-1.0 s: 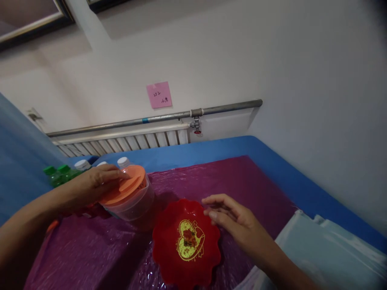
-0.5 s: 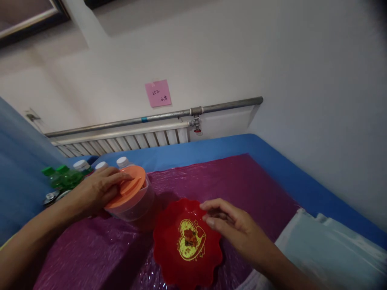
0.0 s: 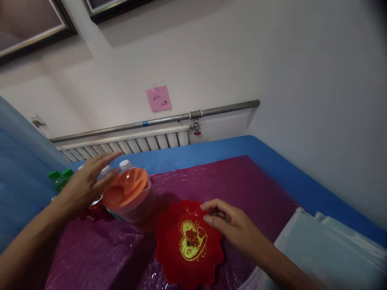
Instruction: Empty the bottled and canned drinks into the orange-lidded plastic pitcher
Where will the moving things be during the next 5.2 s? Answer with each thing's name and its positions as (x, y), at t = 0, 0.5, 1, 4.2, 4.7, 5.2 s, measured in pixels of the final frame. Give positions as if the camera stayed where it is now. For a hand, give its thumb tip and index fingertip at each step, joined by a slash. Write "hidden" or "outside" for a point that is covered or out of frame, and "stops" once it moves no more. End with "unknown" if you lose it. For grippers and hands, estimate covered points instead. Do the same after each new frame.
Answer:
orange pitcher lid: (125, 188) (133, 192) (131, 185) stops
folded light blue blanket: (330, 256) (330, 256) (330, 256) outside outside (339, 283)
left hand: (120, 170)/(123, 156) (138, 175)/(145, 170) (130, 167)/(131, 156) unknown
right hand: (205, 217)/(201, 213) (207, 216)/(202, 213) (215, 207)/(211, 203) outside (298, 266)/(295, 238) (270, 255)/(267, 233)

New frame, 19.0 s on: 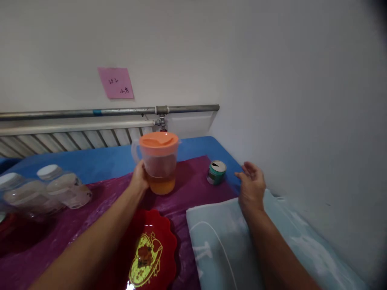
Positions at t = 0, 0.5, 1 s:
right hand: (237, 171)/(246, 163) (233, 168)/(242, 165) (159, 237)/(163, 219)

